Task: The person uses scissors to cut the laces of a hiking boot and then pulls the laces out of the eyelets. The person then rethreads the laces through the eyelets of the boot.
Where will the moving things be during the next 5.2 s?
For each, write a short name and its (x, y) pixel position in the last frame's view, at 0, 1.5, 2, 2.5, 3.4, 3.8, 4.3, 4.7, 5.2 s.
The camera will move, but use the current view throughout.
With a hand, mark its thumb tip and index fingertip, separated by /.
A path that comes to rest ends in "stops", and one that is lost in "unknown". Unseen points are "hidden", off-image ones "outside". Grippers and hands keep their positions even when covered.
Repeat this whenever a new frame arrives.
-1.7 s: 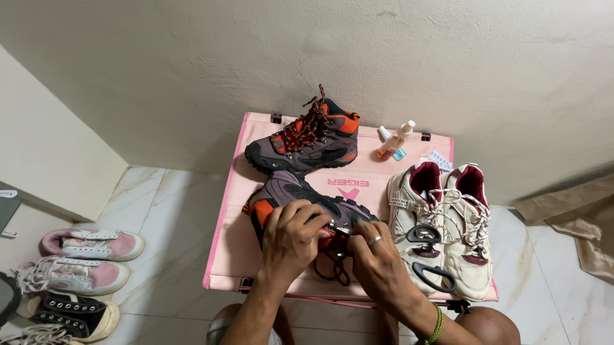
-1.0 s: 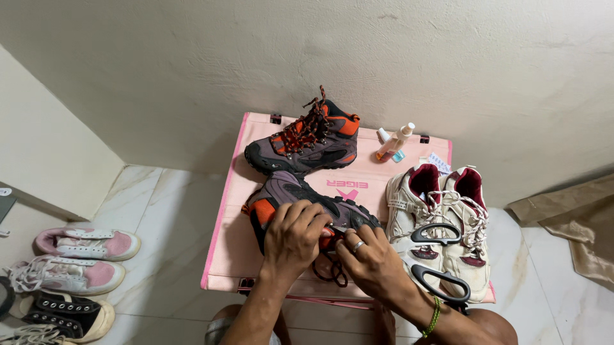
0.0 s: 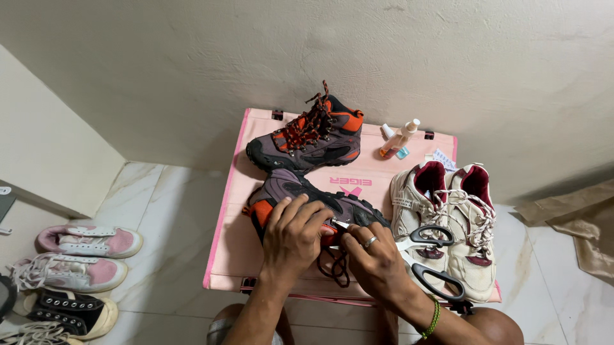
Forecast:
right hand: (352, 240)/(346, 240) (348, 244)/(344, 242) (346, 248)/(345, 245) (342, 247)/(343, 246) (363, 235)/(355, 241) (364, 238)/(348, 243) (347, 244)/(346, 244) (361, 242)/(348, 246) (362, 244)/(347, 243)

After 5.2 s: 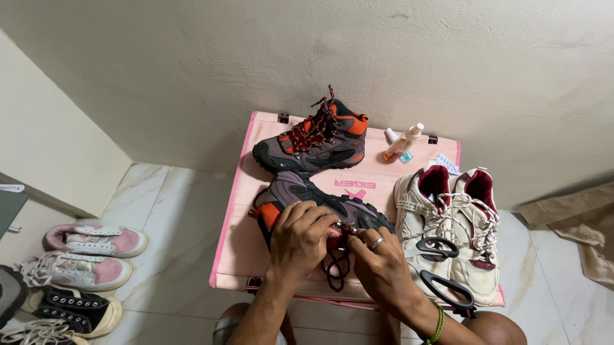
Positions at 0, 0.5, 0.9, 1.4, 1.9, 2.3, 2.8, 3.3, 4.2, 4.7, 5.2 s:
black and white scissors: (404, 251) (402, 249) (405, 253) (402, 252) (398, 251) (399, 251) (397, 244) (401, 251) (400, 253) (402, 254) (401, 264)
left hand: (318, 224)/(335, 217) (322, 223)/(336, 217) (317, 224)/(335, 218) (329, 222)/(335, 218) (328, 231)/(336, 218) (326, 220)/(335, 216) (328, 219)/(333, 223) (315, 231)/(331, 222) (328, 227)/(329, 231) (335, 231)/(331, 232) (330, 241)/(322, 239)
right hand: (367, 245)/(352, 245) (353, 243)/(350, 245) (365, 245)/(354, 247) (350, 245)/(350, 246) (350, 240)/(350, 250) (347, 250)/(345, 247) (336, 246)/(338, 248) (350, 250)/(347, 247) (356, 254)/(351, 251) (358, 255)/(352, 253) (357, 268)/(346, 262)

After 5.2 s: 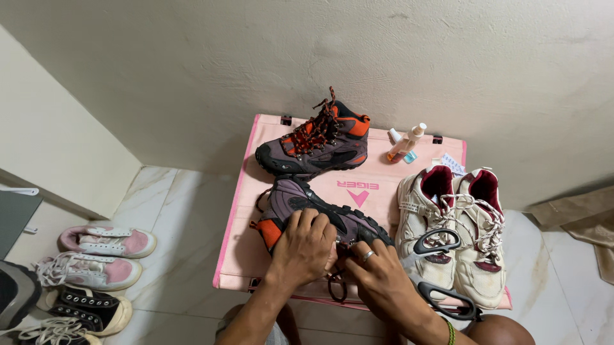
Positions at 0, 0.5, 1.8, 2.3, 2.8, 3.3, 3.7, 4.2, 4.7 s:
black and white scissors: (403, 265) (414, 256) (411, 254) (410, 254) (418, 253) (418, 248) (416, 247) (420, 250) (420, 253)
left hand: (331, 242)/(323, 240) (324, 231)/(318, 231) (333, 234)/(327, 237) (327, 232)/(321, 231) (329, 228)/(326, 227) (327, 223)/(329, 226) (325, 221)/(326, 228) (339, 237)/(335, 226) (333, 218)/(326, 224)
right hand: (359, 269)/(348, 263) (345, 252)/(346, 231) (350, 241)/(353, 233) (345, 245)/(351, 230) (348, 239)/(352, 230) (350, 235)/(353, 226) (351, 236)/(354, 225) (349, 235)/(355, 227) (347, 242)/(355, 224)

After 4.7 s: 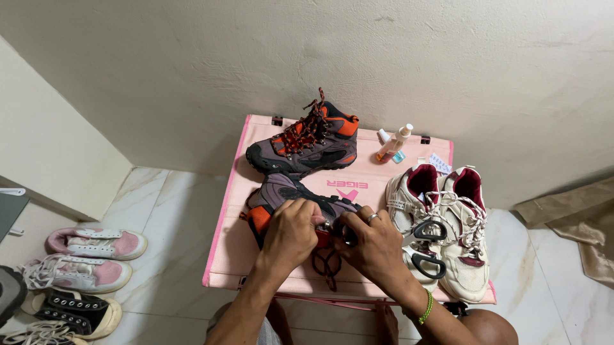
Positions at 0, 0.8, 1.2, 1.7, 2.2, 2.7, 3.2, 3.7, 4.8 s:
gray and orange hiking boot: (311, 216) (316, 216) (313, 216) (310, 217) (300, 215) (299, 219) (327, 211) (329, 228) (330, 232)
black and white scissors: (398, 242) (371, 181) (347, 194) (370, 206) stops
left hand: (323, 216)/(316, 222) (311, 215)/(320, 218) (328, 218)/(327, 217) (325, 213)/(319, 212) (298, 203)/(264, 198) (314, 203)/(296, 178) (346, 212)/(355, 206) (345, 219)/(354, 201) (344, 224)/(358, 218)
right hand: (336, 240)/(343, 221) (331, 163)/(315, 156) (322, 183)/(317, 179) (322, 234)/(323, 215) (313, 231)/(313, 227) (327, 224)/(334, 221) (342, 225)/(346, 220) (356, 221)/(353, 228) (354, 233)/(359, 235)

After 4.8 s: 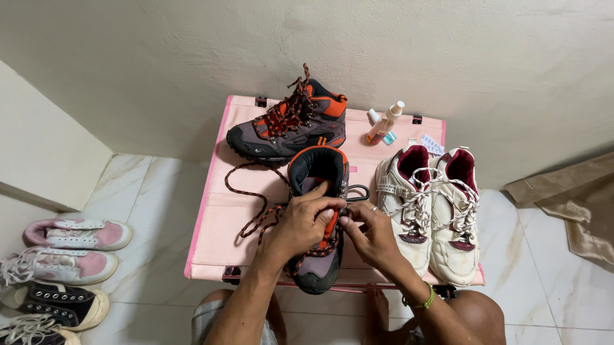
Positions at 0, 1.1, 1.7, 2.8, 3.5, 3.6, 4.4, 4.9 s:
black and orange bootlace: (263, 211) (336, 229) (343, 235) (338, 232) (335, 233) (334, 234) stops
left hand: (331, 210)/(345, 204) (343, 217)/(351, 206) (326, 211)/(350, 200) (333, 219)/(350, 199) (333, 213)/(350, 201) (332, 210)/(350, 202) (323, 243)/(322, 230) (302, 204)/(309, 195)
right hand: (341, 219)/(347, 221) (377, 193)/(372, 193) (361, 206)/(359, 207) (358, 210)/(354, 214) (344, 223)/(350, 215) (344, 218)/(346, 212) (347, 219)/(347, 218) (348, 217)/(346, 218)

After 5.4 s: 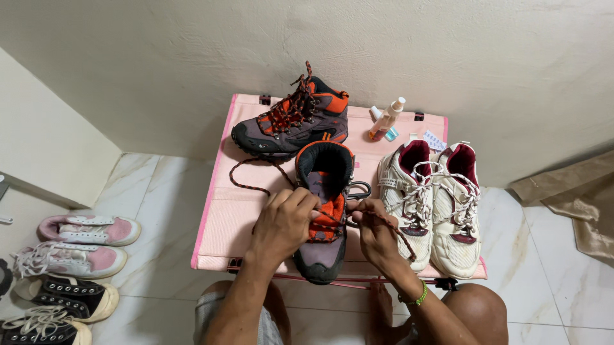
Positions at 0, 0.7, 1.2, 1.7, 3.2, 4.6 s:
black and orange bootlace: (334, 223) (337, 224) (339, 225) (341, 224) (348, 219) (341, 222)
left hand: (318, 212)/(316, 207) (332, 212)/(318, 210) (334, 218)/(322, 214) (335, 227)/(317, 219) (351, 219)/(348, 193) (346, 236)/(348, 206)

